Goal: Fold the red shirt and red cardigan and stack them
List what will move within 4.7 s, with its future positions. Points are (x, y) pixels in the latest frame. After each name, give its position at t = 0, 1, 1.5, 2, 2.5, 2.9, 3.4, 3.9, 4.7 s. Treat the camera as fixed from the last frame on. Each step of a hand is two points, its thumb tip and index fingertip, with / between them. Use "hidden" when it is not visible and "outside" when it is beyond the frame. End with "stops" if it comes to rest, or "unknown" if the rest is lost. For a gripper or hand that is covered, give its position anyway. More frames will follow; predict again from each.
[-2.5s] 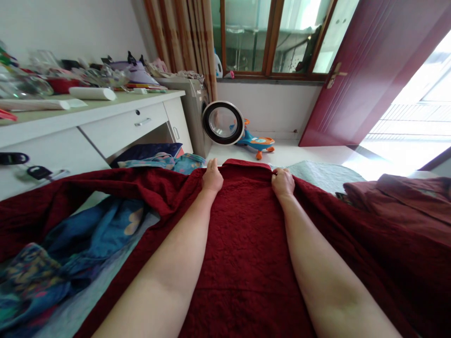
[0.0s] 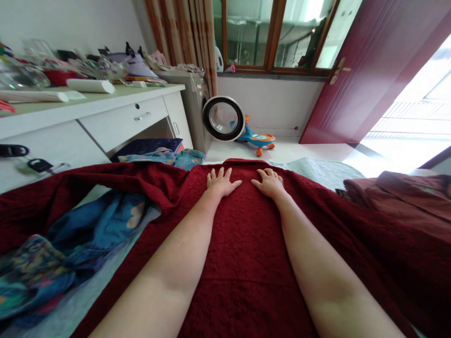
left hand: (241, 181)/(230, 170) (244, 182)/(241, 176) (243, 182)/(241, 176) (247, 182)/(241, 175) (247, 183)/(241, 172) (247, 183)/(241, 173) (239, 175)/(232, 166) (248, 184)/(245, 173) (208, 199)/(204, 186)
right hand: (252, 179)/(257, 171) (262, 178)/(257, 176) (252, 180)/(253, 174) (264, 177)/(266, 170) (254, 178)/(258, 170) (260, 172)/(263, 161) (257, 175)/(261, 168) (255, 178)/(255, 173) (262, 176)/(263, 173)

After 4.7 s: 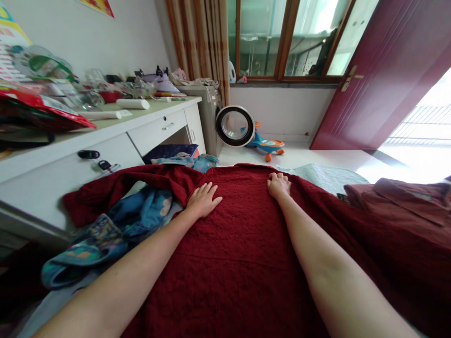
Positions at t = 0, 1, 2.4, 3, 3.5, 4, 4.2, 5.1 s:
dark red textured long-sleeved shirt: (247, 250) (247, 250) (247, 250) (247, 250) (249, 251) (249, 251) (249, 250) (251, 270)
left hand: (221, 197)/(217, 186) (219, 197)/(218, 187) (239, 253)/(231, 227) (250, 247)/(247, 232) (279, 267)/(272, 241) stops
right hand: (269, 180)/(270, 177) (280, 213)/(289, 203) (251, 255)/(253, 233) (313, 241)/(310, 230) (350, 237)/(339, 224) (354, 206)/(349, 202) (348, 213)/(341, 202) outside/(445, 176)

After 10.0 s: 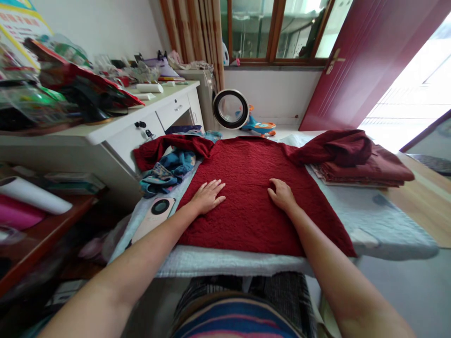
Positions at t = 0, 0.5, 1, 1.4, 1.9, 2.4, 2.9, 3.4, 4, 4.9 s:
left hand: (224, 198)/(225, 185) (242, 220)/(244, 205) (258, 258)/(261, 245) (254, 240)/(257, 238) (248, 250)/(256, 247) (252, 246)/(255, 245) (251, 249)/(251, 249) (245, 249)/(258, 242) (245, 247)/(257, 244) (264, 247)/(262, 219)
right hand: (269, 189)/(268, 181) (264, 209)/(262, 201) (269, 229)/(266, 227) (267, 239)/(266, 239) (261, 243)/(257, 243) (257, 245)/(253, 246) (271, 245)/(266, 244) (295, 249)/(281, 234) (353, 252)/(339, 239) (279, 230)/(276, 215)

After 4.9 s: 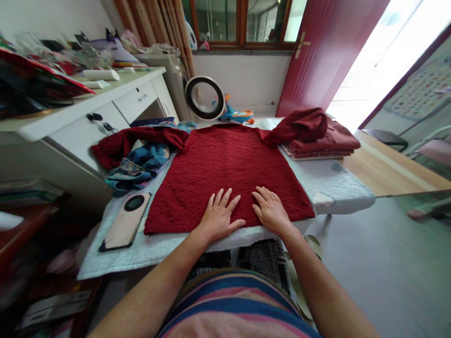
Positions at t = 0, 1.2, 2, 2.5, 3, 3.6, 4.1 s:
left hand: (242, 221)/(240, 197) (167, 209)/(165, 196) (163, 211)/(163, 204) (200, 200)/(197, 189) (227, 194)/(225, 180) (246, 185)/(244, 173) (247, 186)/(249, 176)
right hand: (255, 204)/(252, 193) (258, 205)/(252, 193) (257, 204)/(254, 193) (258, 205)/(253, 194) (233, 190)/(230, 179) (251, 185)/(250, 174) (260, 185)/(265, 175)

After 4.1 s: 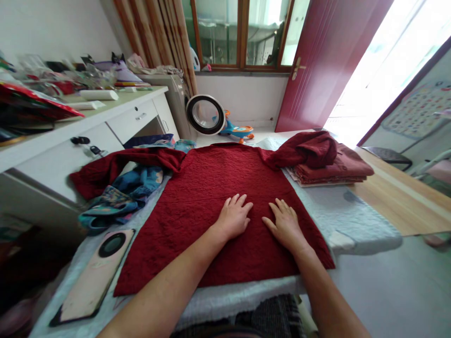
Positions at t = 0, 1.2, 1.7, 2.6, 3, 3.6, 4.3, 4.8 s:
left hand: (249, 219)/(252, 206) (258, 259)/(257, 245) (250, 217)/(252, 220) (254, 219)/(253, 216) (234, 236)/(246, 230) (170, 274)/(190, 261) (239, 284)/(242, 272) (244, 268)/(246, 241)
right hand: (265, 217)/(269, 205) (273, 240)/(267, 243) (291, 232)/(279, 235) (290, 230)/(281, 228) (295, 237)/(284, 224) (300, 260)/(297, 268) (263, 265)/(259, 271) (278, 245)/(280, 227)

